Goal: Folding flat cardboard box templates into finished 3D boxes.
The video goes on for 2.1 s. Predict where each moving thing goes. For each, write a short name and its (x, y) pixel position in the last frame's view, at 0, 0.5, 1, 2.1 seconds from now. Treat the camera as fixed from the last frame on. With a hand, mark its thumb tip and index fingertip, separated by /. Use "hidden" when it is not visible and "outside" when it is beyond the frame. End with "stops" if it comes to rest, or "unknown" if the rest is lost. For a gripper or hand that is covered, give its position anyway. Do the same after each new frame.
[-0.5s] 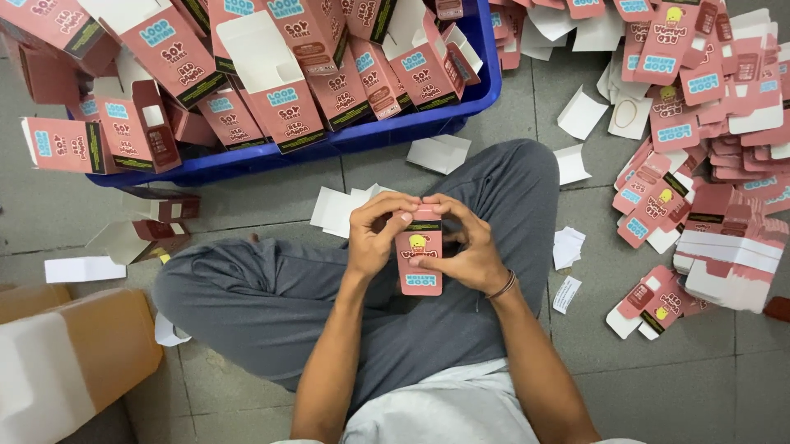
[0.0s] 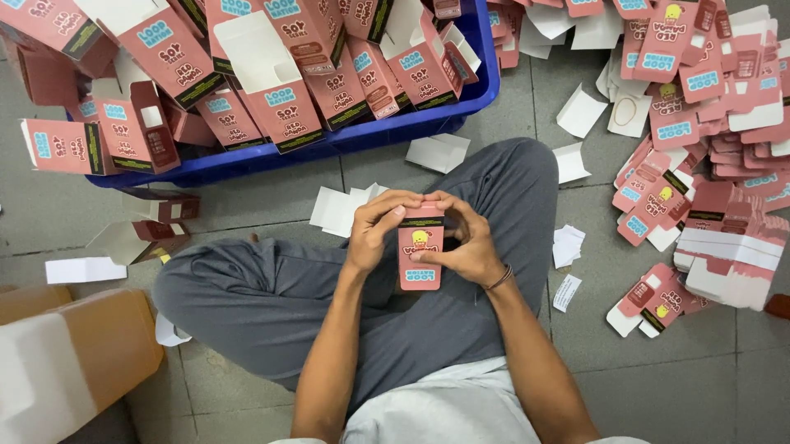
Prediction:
pink printed cardboard box: (421, 247) (422, 247) (433, 255) (442, 222)
left hand: (404, 209)/(420, 207) (412, 213)/(425, 210) (426, 226)/(430, 217) (430, 242)/(425, 203)
right hand: (413, 259)/(435, 209) (415, 254)/(435, 214) (421, 245)/(432, 217) (451, 206)/(438, 179)

